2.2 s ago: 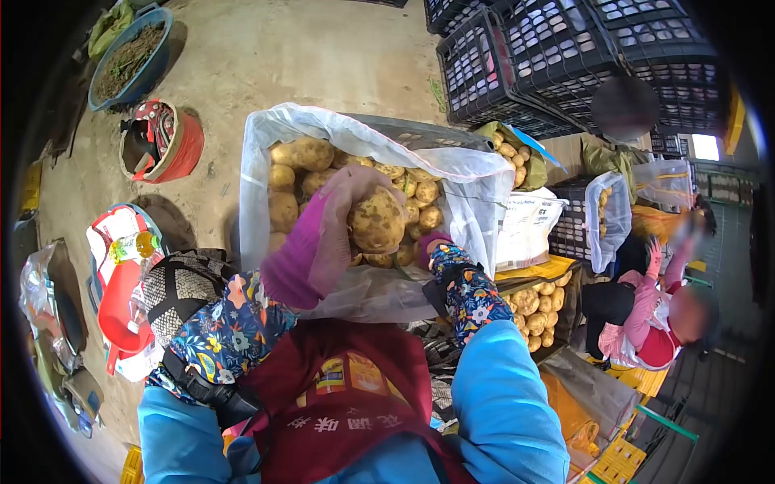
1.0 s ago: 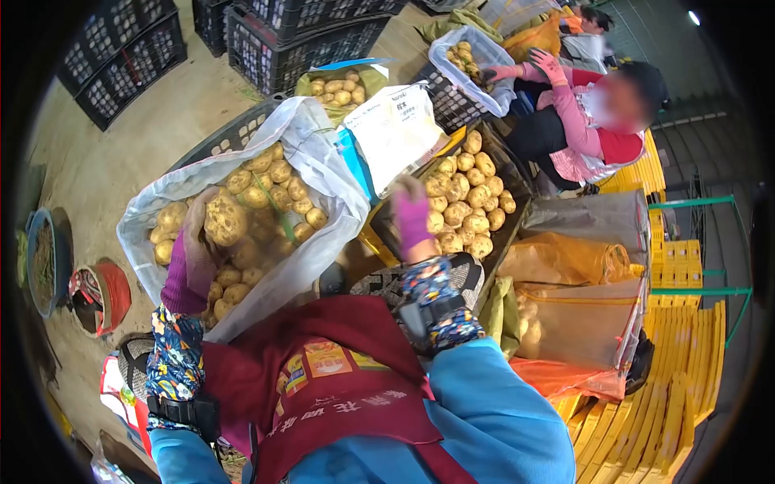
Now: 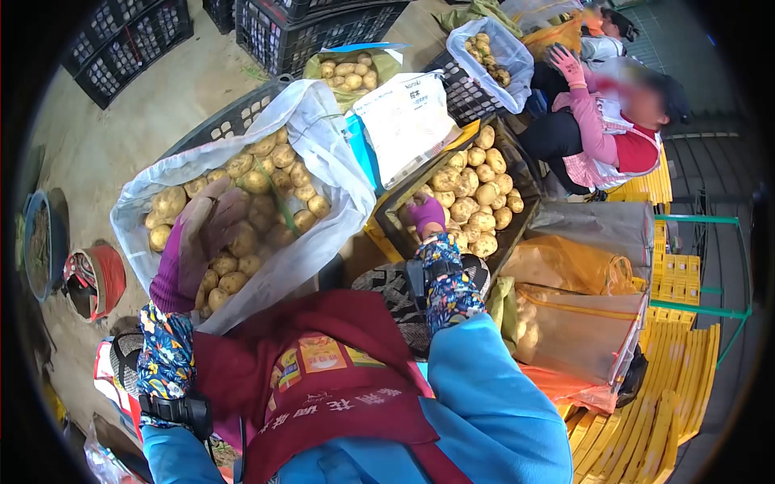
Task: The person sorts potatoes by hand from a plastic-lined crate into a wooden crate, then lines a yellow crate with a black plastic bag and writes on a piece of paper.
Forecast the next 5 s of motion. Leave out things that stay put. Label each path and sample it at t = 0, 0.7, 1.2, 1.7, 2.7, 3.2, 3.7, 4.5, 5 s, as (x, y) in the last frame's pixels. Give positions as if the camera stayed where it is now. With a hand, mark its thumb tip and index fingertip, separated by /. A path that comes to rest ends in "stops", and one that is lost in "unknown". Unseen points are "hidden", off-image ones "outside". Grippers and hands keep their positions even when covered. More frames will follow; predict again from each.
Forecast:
small yellow potato: hidden hidden hidden (162, 217) (223, 257) (247, 248) (231, 238) (321, 148) (477, 275)
large smooth oval potato: hidden hidden hidden hidden (250, 205) (362, 186) (495, 194) (454, 205) (454, 207)
left hand: (203, 198)/(226, 182) (135, 203)/(157, 185) (116, 212)/(140, 192) (170, 212)/(173, 200) (216, 207)/(226, 199) (249, 209)/(266, 216) (224, 201)/(244, 201) (312, 132)/(334, 128) (496, 197)/(487, 187)
right hand: (407, 203)/(415, 198) (363, 175)/(373, 151) (225, 297)/(234, 281) (197, 231)/(198, 243) (261, 231)/(246, 195) (403, 181)/(345, 172) (546, 215)/(496, 176) (443, 214)/(467, 203) (492, 268)/(484, 258)

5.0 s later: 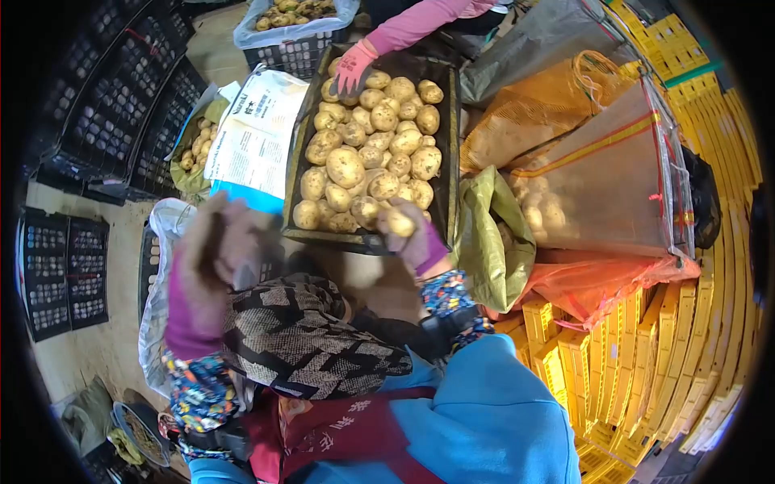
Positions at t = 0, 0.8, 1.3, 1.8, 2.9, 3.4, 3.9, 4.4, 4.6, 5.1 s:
small yellow potato: (396, 223) (413, 210) hidden hidden hidden hidden hidden hidden hidden hidden
large smooth oval potato: (345, 167) (345, 167) (342, 161) (417, 206) hidden hidden hidden hidden hidden (424, 222)
round yellow potato: hidden hidden hidden hidden (187, 375) (174, 370) (130, 403) (157, 391) (165, 385) (162, 376)
left hand: (198, 222)/(221, 196) (136, 371)/(140, 355) (149, 387)/(150, 370) (146, 379)/(151, 365) (122, 414)/(118, 396) (124, 407)/(123, 394) (124, 407)/(124, 393) (137, 378)/(131, 365) (147, 367)/(128, 349) (146, 361)/(127, 346)
right hand: (405, 203)/(393, 198) (395, 207)/(400, 206) (329, 180)/(334, 149) (408, 214)/(420, 185) (188, 381)/(180, 368) (176, 378)/(183, 378) (212, 366)/(198, 351) (138, 363)/(132, 344) (140, 364)/(123, 340) (143, 349)/(124, 326)

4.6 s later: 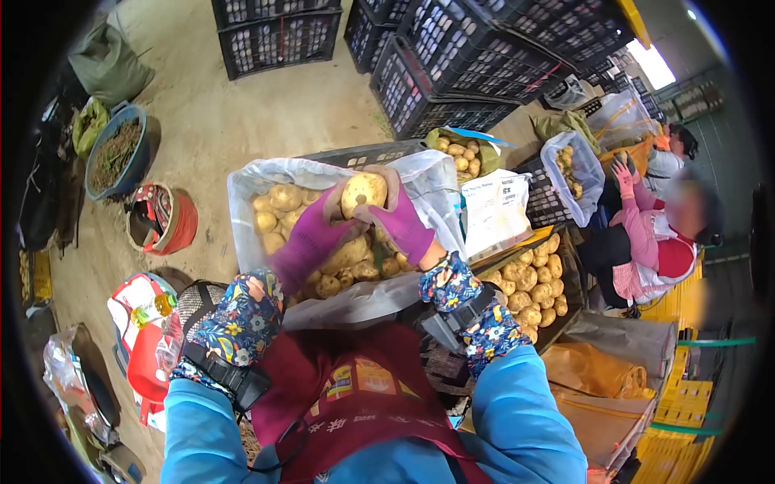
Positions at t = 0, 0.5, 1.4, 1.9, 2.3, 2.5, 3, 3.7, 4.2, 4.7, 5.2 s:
round yellow potato: (345, 253) (357, 246) (532, 257) (547, 340) hidden hidden hidden hidden hidden hidden hidden
yellow potato with dark spots: (364, 195) (375, 198) (474, 302) (497, 328) stops
large dirt-streaked potato: hidden hidden hidden hidden hidden hidden (309, 218) (322, 206) (354, 205) (353, 195) (356, 189)
left hand: (366, 225)/(359, 181) (365, 218)/(364, 181) (535, 248)/(533, 244) (543, 245)/(537, 238) (322, 155)/(328, 151) (255, 170)/(268, 160) (241, 161)/(253, 149) (283, 162)/(290, 158) (342, 189)/(358, 187) (341, 178)/(360, 172) (332, 168)/(362, 170)
right hand: (358, 209)/(367, 171) (369, 206)/(386, 171) (512, 285)/(527, 283) (543, 334)/(555, 335) (521, 344)/(529, 343) (550, 303)/(557, 294) (324, 230)/(325, 203) (327, 209)/(326, 193) (365, 197)/(379, 173) (384, 174)/(377, 170) (387, 174)/(379, 157)

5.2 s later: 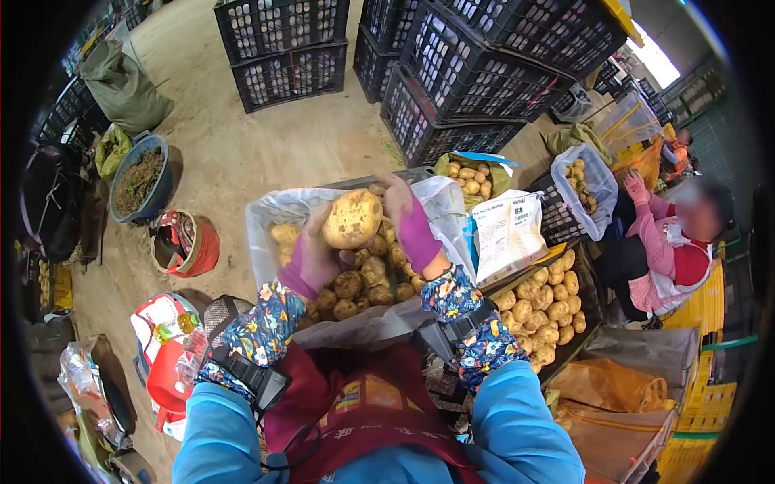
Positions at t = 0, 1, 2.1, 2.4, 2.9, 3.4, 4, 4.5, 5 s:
large dirt-streaked potato: (352, 219) (340, 226) (534, 270) (583, 335) (579, 326) (560, 333) (543, 363) stops
left hand: (328, 201)/(358, 201) (330, 207)/(349, 204) (524, 245)/(523, 244) (579, 313)/(576, 315) (576, 308)/(570, 307) (556, 322)/(551, 310) (563, 312)/(552, 305) (567, 306)/(552, 303) (561, 304)/(546, 301)
right hand: (380, 204)/(373, 188) (349, 219)/(352, 190) (545, 302)/(547, 282) (528, 360)/(540, 358) (560, 348)/(557, 347) (558, 337)/(572, 323) (534, 360)/(550, 355) (534, 362)/(553, 353) (577, 353)/(585, 347)

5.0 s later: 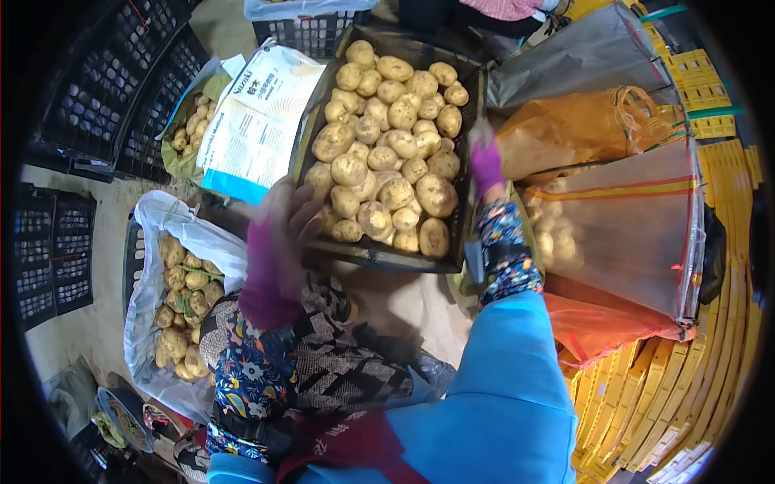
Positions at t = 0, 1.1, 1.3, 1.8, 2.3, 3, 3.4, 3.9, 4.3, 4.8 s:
smooth golden potato: hidden hidden hidden hidden hidden (179, 383) (155, 379) (109, 425) (104, 432) (125, 434)
pale oval potato: (443, 165) (438, 111) (433, 115) stops
left hand: (281, 185)/(291, 181) (296, 176)/(309, 174) (299, 174)/(310, 172) (306, 170)/(317, 171) (111, 259)/(128, 224) (104, 425)/(99, 407) (103, 424)/(99, 404) (103, 417)/(101, 399) (97, 415)/(98, 400) (126, 388)/(108, 356)
right hand: (466, 141)/(471, 124) (438, 110)/(448, 105) (432, 128)/(449, 117) (401, 127)/(394, 103) (398, 160)/(409, 136) (178, 377)/(165, 365) (163, 381)/(151, 367) (145, 333)/(143, 324) (171, 319)/(159, 312) (117, 362)/(112, 341)

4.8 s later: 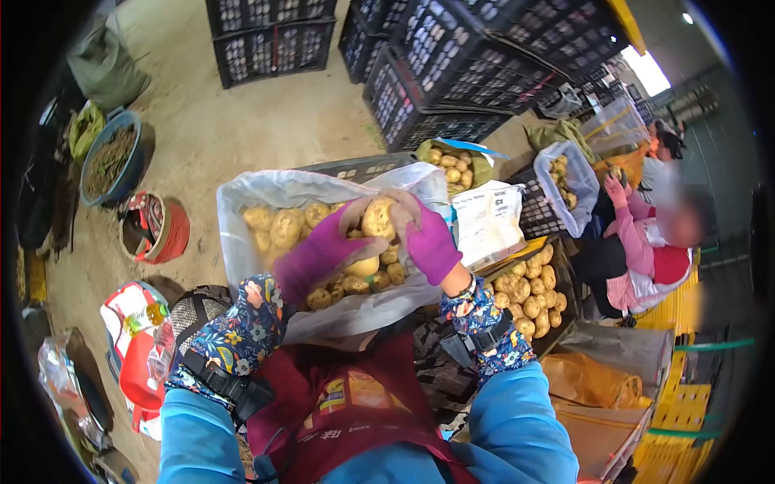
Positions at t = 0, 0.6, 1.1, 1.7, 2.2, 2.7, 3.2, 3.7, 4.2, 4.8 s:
smooth golden potato: (361, 261) (381, 253) (395, 247) (504, 256) (583, 308) (569, 285) (577, 286) hidden hidden hidden
mottled yellow potato: (381, 218) (384, 220) (408, 203) (519, 348) hidden hidden hidden hidden hidden hidden
left hand: (385, 243)/(388, 201) (384, 247)/(390, 193) (379, 222)/(382, 205) (494, 233)/(498, 236) (550, 293)/(542, 295) (541, 293)/(528, 292) (541, 274)/(528, 272) (253, 156)/(267, 151) (221, 156)/(246, 144) (290, 178)/(307, 177)
right hand: (389, 216)/(387, 198) (400, 207)/(398, 201) (397, 201)/(399, 184) (515, 340)/(523, 341) (525, 312)/(540, 303) (529, 280)/(546, 276) (522, 344)/(532, 344) (564, 266)/(563, 251) (348, 236)/(349, 222) (333, 193)/(327, 171)

